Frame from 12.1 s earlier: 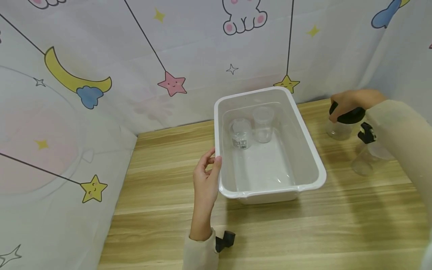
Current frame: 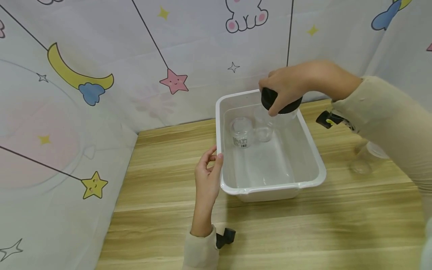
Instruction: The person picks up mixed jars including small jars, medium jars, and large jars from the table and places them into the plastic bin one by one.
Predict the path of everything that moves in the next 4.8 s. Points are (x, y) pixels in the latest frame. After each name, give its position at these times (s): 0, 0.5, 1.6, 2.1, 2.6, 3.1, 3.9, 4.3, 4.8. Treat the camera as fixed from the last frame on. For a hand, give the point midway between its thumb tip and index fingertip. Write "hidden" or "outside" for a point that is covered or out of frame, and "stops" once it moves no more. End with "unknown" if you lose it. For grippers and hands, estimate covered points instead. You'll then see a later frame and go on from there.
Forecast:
clear jar with black lid: hidden (275, 113) (271, 118) (269, 121) (267, 124) (264, 125) (261, 129) (258, 131) (255, 134)

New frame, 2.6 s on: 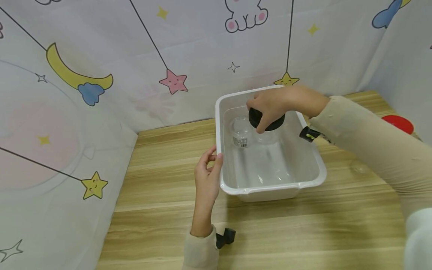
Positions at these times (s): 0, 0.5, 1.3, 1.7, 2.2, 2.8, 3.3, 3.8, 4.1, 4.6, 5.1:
clear jar with black lid: (266, 125) (264, 127) (261, 130) (257, 132) (254, 135) (251, 139) (250, 142) (248, 144) (247, 146) stops
right hand: (251, 123) (250, 124) (246, 128) (242, 130) (239, 132) (236, 138) (235, 140) (233, 142) (232, 144) stops

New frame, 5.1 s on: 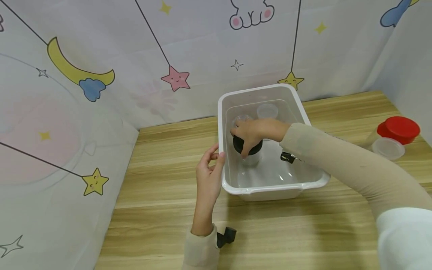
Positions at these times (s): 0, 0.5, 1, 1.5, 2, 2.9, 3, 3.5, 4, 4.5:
right hand: (233, 146) (232, 147) (231, 150) (232, 154) stops

